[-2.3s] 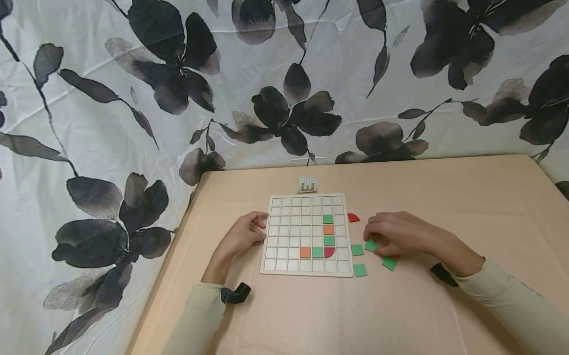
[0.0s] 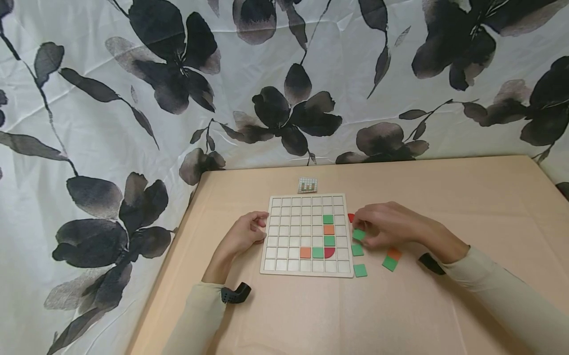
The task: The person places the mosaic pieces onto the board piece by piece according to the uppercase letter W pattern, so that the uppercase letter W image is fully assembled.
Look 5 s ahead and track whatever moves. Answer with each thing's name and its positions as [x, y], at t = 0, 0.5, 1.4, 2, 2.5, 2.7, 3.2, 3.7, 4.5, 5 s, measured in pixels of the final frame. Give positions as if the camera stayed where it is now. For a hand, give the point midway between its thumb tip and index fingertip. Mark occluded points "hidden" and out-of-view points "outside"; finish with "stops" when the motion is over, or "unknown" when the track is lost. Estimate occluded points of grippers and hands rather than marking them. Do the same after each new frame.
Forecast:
green square mosaic tile: [358, 235] [349, 232] [329, 235] [318, 239] [309, 239] stops
right hand: [360, 238] [350, 234] [329, 236] [318, 240] [309, 240] [308, 240] [307, 241] [308, 241] [319, 237] [337, 234]

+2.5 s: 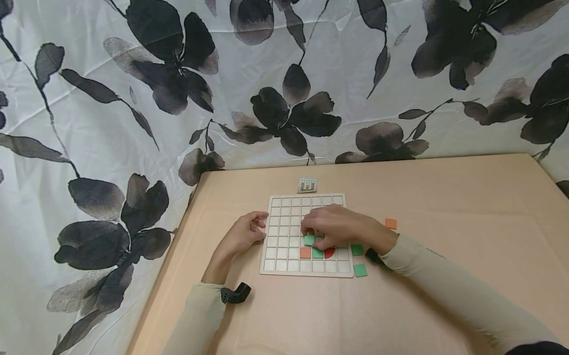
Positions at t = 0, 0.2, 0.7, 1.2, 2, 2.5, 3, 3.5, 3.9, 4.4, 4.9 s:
right hand: [309, 240] [308, 241] [307, 242] [307, 242] [318, 238] [336, 234] [354, 231] [371, 232] [385, 232] [393, 227] [393, 225]

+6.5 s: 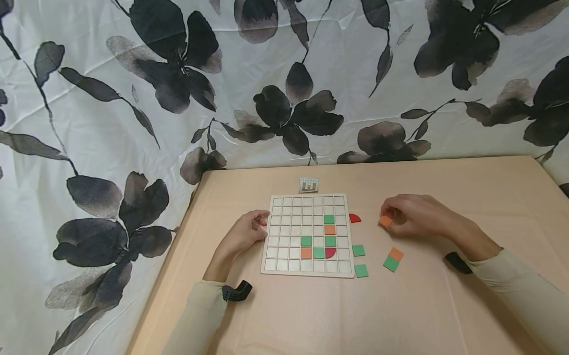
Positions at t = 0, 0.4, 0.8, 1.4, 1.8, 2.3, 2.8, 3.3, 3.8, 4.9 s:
orange square mosaic tile: [385, 221] [377, 221] [367, 219] [353, 218] [344, 219] [335, 221] [328, 223] [319, 227] [312, 228] [306, 229]
right hand: [386, 224] [379, 223] [369, 222] [353, 221] [344, 221] [336, 222] [327, 225] [318, 228] [311, 229] [307, 230]

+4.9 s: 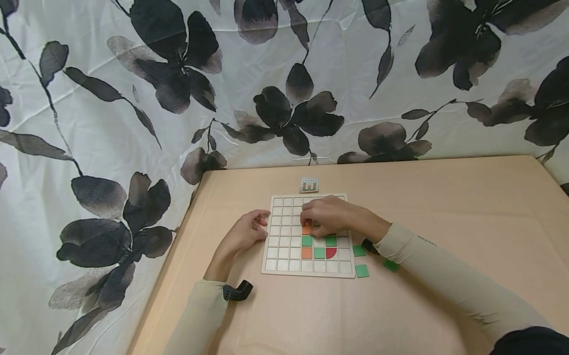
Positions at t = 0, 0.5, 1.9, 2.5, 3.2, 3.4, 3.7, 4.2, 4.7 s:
right hand: [307, 231] [316, 224] [351, 231] [362, 241] [377, 250] [385, 252] [396, 256] stops

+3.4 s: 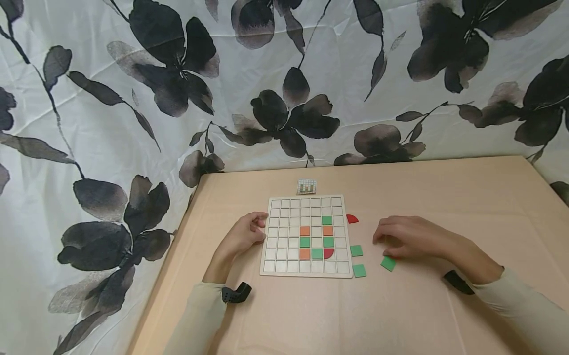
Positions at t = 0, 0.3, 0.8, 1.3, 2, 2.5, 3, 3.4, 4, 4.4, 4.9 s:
orange square mosaic tile: [393, 254] [393, 254] [388, 248] [388, 249] [388, 251] [387, 250] [387, 248] [386, 246] [379, 242] [368, 235] [356, 229]
right hand: [381, 251] [392, 255] [389, 251] [389, 254] [389, 254] [389, 254] [389, 252] [388, 250] [378, 243] [370, 238] [358, 231]

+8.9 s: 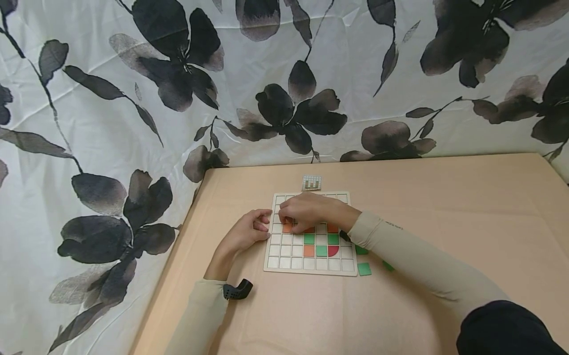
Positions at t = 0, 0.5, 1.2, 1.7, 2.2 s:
right hand: [288, 228] [292, 225] [315, 228] [333, 226] [349, 228]

